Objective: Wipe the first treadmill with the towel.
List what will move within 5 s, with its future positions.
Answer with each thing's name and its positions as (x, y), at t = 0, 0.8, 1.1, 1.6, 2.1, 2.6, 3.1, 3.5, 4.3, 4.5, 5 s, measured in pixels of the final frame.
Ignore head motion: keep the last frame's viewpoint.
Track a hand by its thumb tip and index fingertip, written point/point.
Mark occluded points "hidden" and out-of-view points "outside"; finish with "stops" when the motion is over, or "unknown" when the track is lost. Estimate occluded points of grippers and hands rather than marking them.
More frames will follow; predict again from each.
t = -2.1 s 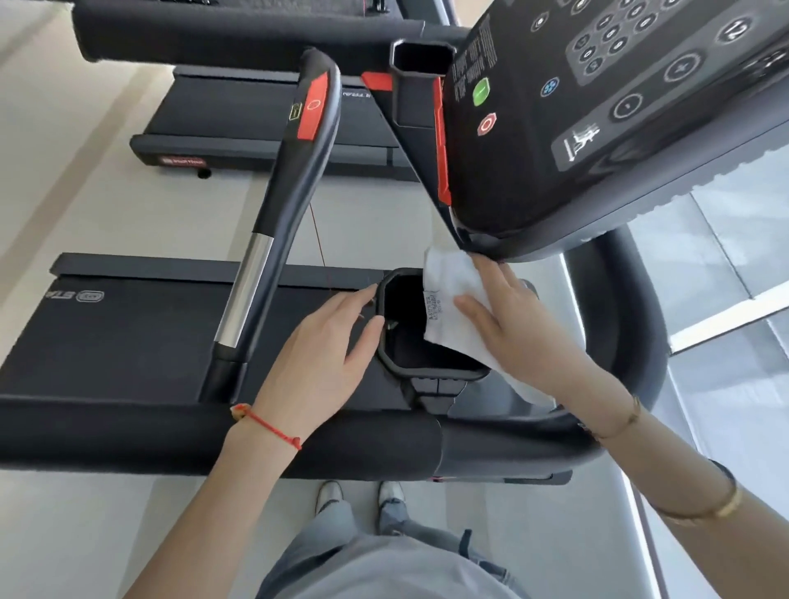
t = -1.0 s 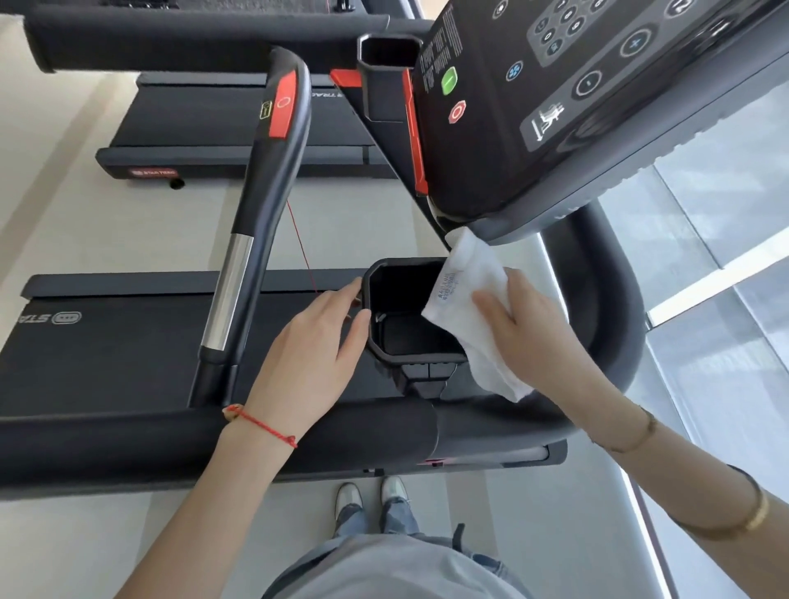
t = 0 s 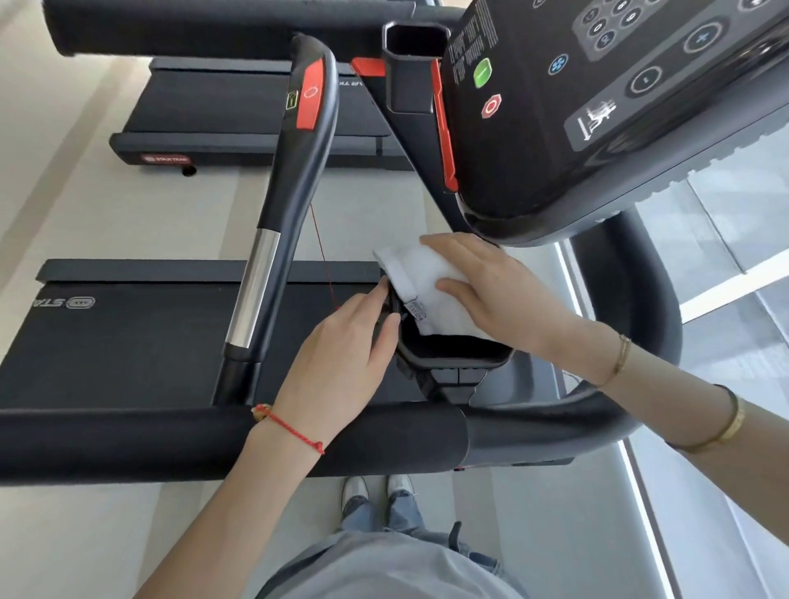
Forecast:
white towel: (430, 291) (426, 283) (468, 295) (482, 312) (485, 320) (471, 302) (421, 290) (441, 289) (476, 301) (480, 316) (487, 305)
left hand: (393, 313)/(392, 278) (395, 313)/(393, 274) (402, 302)/(396, 249) (403, 305)/(399, 252) (403, 307)/(400, 255) (403, 308)/(400, 255) (401, 305)/(401, 268) (404, 304)/(402, 259) stops
right hand: (441, 280)/(427, 241) (423, 268)/(424, 239) (473, 292)/(487, 246) (479, 313)/(501, 324) (482, 321)/(495, 323) (469, 289)/(486, 271) (411, 269)/(413, 247) (433, 269)/(441, 242) (472, 279)/(485, 272) (479, 309)/(501, 312) (492, 283)/(488, 273)

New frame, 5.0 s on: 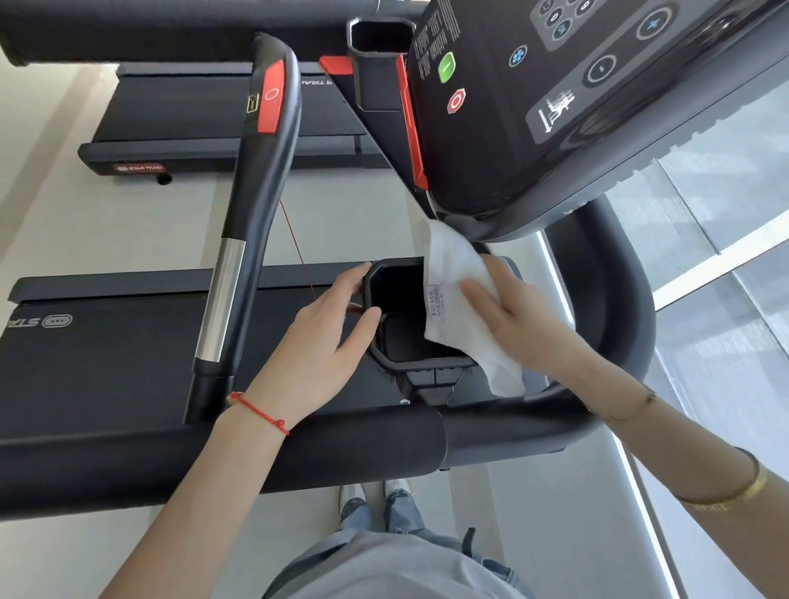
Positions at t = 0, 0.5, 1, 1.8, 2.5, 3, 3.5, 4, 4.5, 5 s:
white towel: (462, 303) (427, 346) (428, 360) (478, 301) (430, 273) (411, 269) (412, 272) (408, 277) (405, 275) (463, 292)
left hand: (376, 308)/(372, 258) (349, 291)/(367, 262) (351, 298)/(366, 264) (361, 304)/(372, 265) (362, 304)/(373, 262) (366, 302)/(371, 262) stops
right hand: (465, 281)/(463, 270) (444, 376)/(407, 326) (444, 387)/(422, 351) (488, 293)/(479, 285) (436, 269)/(431, 233) (423, 271)/(416, 245) (428, 275)/(412, 241) (433, 287)/(406, 250) (424, 276)/(401, 245) (456, 272)/(452, 235)

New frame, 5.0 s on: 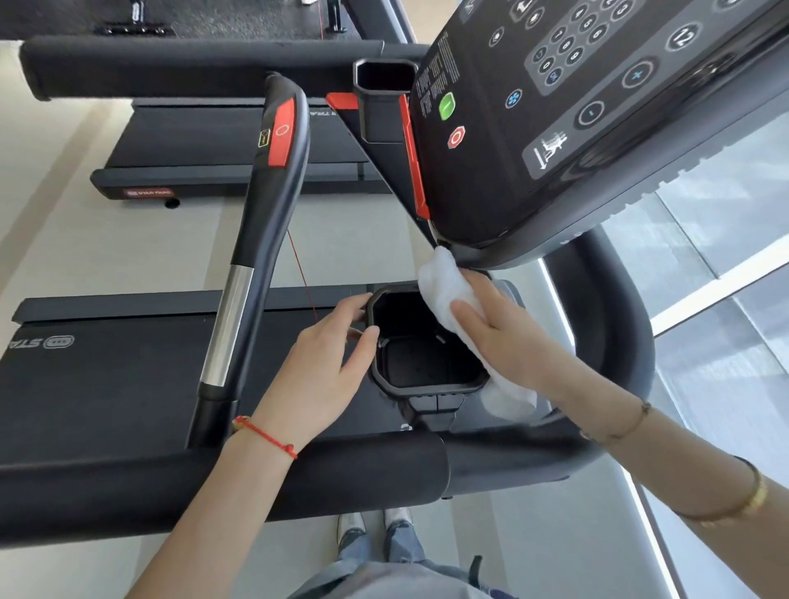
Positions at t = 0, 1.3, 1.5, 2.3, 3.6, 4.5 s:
white towel: (464, 319) (457, 325) (445, 321) (427, 357) (450, 322) (413, 304)
right hand: (456, 300)/(453, 263) (467, 334)/(472, 286) (461, 339)/(455, 282) (408, 352)/(414, 356) (457, 321)/(447, 278) (419, 302)/(393, 277)

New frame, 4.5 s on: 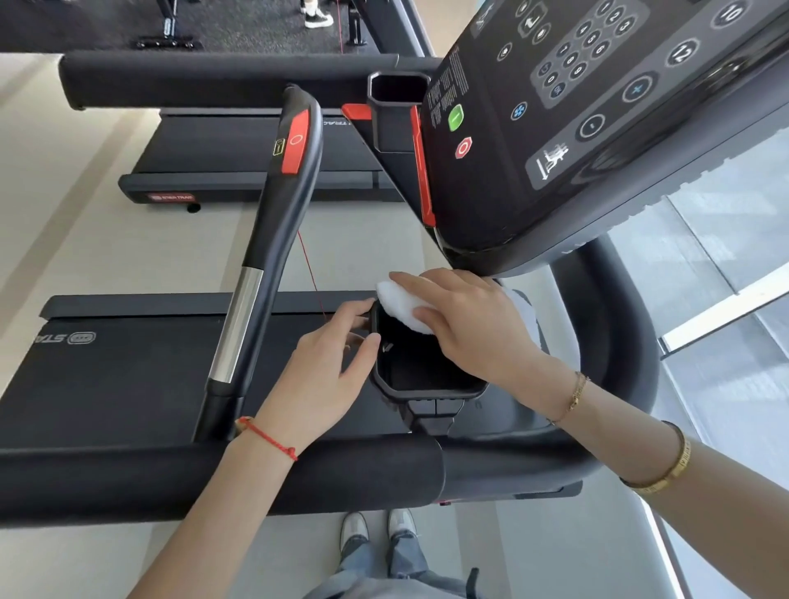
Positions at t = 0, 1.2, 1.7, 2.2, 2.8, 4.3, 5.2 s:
white towel: (417, 308) (462, 326) (463, 329) (465, 372) (426, 400) (433, 367) (427, 357)
right hand: (422, 306)/(398, 281) (455, 303)/(467, 288) (455, 309)/(472, 297) (472, 369)/(466, 332) (414, 414)/(411, 379) (425, 373)/(428, 373) (417, 348)/(420, 358)

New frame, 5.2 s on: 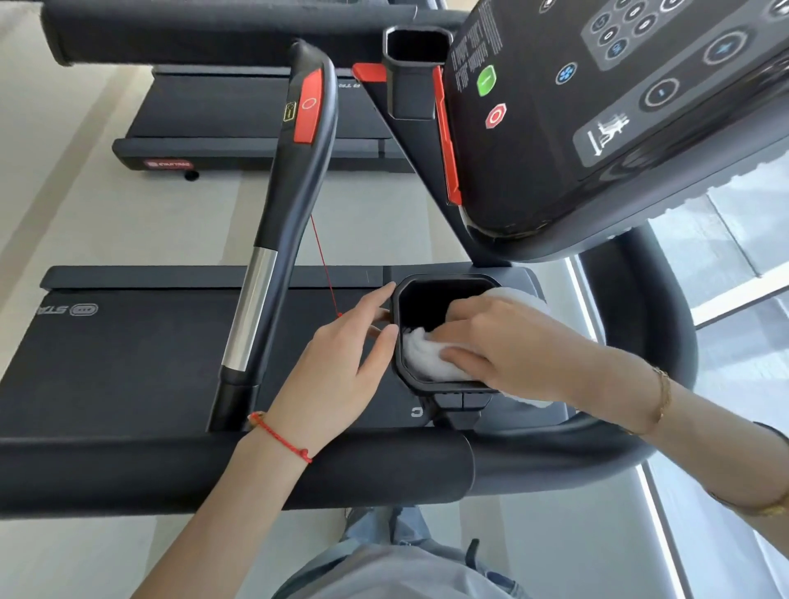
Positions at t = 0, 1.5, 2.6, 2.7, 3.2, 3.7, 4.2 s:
white towel: (449, 350) (475, 315) (501, 331) (497, 332) (380, 335) (382, 391) (388, 490)
left hand: (392, 327)/(396, 280) (390, 328)/(397, 288) (388, 332)/(395, 288) (378, 335)/(389, 294) (340, 376)/(352, 344) (309, 419)/(329, 393) (279, 472)/(298, 434)
right hand: (441, 341)/(440, 349) (473, 301)/(493, 277) (499, 331)/(518, 325) (496, 332)/(516, 303) (370, 318)/(406, 321) (388, 397)/(396, 332) (392, 510)/(384, 439)

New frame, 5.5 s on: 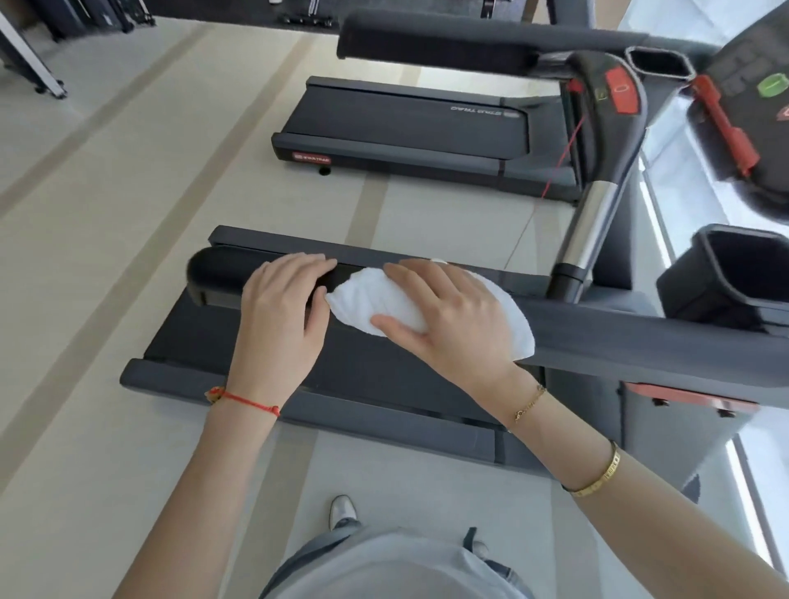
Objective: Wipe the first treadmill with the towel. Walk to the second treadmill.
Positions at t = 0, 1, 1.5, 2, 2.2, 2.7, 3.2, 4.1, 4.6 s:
white towel: (407, 306) (161, 348) (134, 404) (9, 387) outside outside outside outside (1, 22)
left hand: (314, 288)/(327, 265) (59, 399)/(59, 363) outside outside outside outside outside outside outside
right hand: (380, 303)/(397, 265) (141, 353)/(140, 326) (109, 412)/(111, 390) outside outside outside outside outside outside/(11, 17)

